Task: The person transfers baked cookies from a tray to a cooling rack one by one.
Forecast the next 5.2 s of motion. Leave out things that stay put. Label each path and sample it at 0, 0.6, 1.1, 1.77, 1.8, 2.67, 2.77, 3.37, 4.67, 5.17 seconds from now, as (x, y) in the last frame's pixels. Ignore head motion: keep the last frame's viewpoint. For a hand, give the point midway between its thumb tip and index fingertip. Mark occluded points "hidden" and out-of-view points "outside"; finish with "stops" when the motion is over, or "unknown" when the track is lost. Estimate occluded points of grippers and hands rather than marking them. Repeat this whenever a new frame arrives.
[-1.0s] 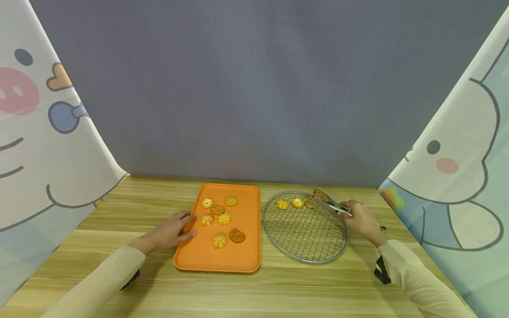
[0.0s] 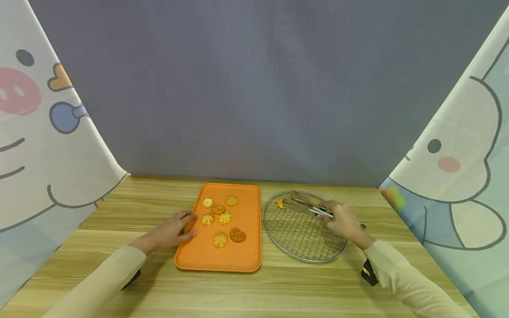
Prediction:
metal tongs: (310, 207) (289, 215) (272, 227) (261, 234) (261, 234) (258, 234) (257, 233) (257, 233) (258, 231) (268, 221)
round brown cookie: (237, 235) (237, 235) (237, 235) (237, 235) (237, 235) (237, 235) (237, 235) (237, 235) (238, 232) (248, 221)
right hand: (320, 214) (299, 222) (284, 233) (272, 240) (271, 240) (268, 240) (267, 240) (267, 240) (268, 238) (279, 230)

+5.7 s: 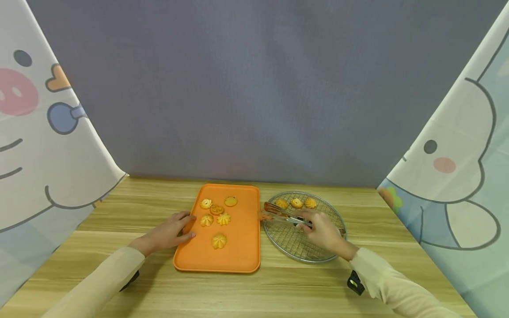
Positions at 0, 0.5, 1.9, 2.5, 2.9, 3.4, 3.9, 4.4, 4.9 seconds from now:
metal tongs: (287, 216) (298, 217) (295, 217) (273, 228) (257, 236) (248, 238) (241, 237) stops
round brown cookie: (267, 215) (277, 214) stops
right hand: (296, 225) (307, 224) (304, 226) (284, 235) (267, 242) (257, 244) (249, 242) stops

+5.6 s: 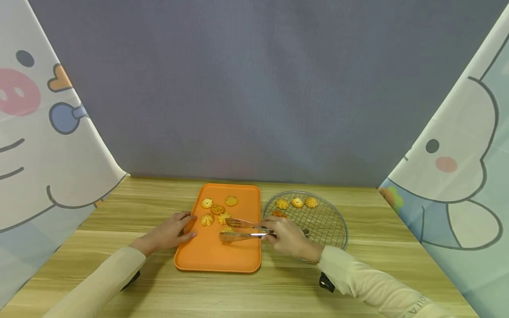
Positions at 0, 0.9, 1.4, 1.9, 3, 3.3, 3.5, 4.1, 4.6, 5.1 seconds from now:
metal tongs: (248, 231) (280, 216) (297, 212) (311, 214) (316, 217) (315, 217) (315, 217) (308, 213) (290, 214) (271, 216)
yellow swirl cookie: (227, 231) (260, 214) (277, 208) (292, 209) (295, 213) stops
right hand: (257, 236) (289, 223) (306, 221) (321, 222) (328, 225) (328, 225) (328, 224) (318, 221) (299, 221) (280, 222)

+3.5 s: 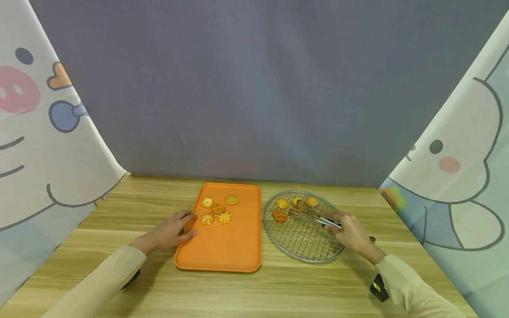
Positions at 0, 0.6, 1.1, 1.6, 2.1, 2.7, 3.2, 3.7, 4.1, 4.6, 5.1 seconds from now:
metal tongs: (316, 217) (308, 213) (291, 214) (272, 216) (254, 218) (246, 217) stops
right hand: (328, 225) (318, 222) (299, 221) (280, 222) (261, 225) (251, 222) stops

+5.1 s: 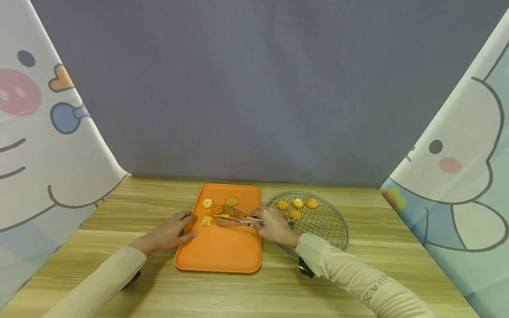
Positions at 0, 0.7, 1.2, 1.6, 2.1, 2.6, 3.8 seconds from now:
metal tongs: (242, 217) (244, 217) (251, 213) (262, 211) (280, 211) (297, 212) (331, 218)
yellow swirl cookie: (224, 217) (226, 216) (232, 212) (243, 209) (261, 208) (278, 208) (312, 214)
right hand: (248, 223) (250, 223) (256, 221) (268, 218) (288, 218) (307, 220) (343, 227)

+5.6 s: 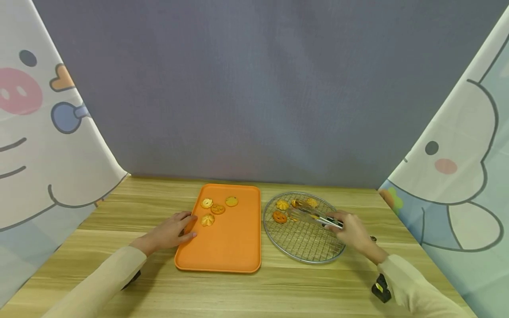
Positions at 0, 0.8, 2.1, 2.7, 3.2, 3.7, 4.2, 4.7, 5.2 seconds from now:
metal tongs: (317, 216) (287, 212) (253, 202) (249, 200) (248, 200) (246, 200) (247, 200) (247, 200) (253, 201)
right hand: (328, 225) (295, 221) (259, 208) (254, 206) (254, 206) (252, 205) (253, 205) (254, 205) (259, 207)

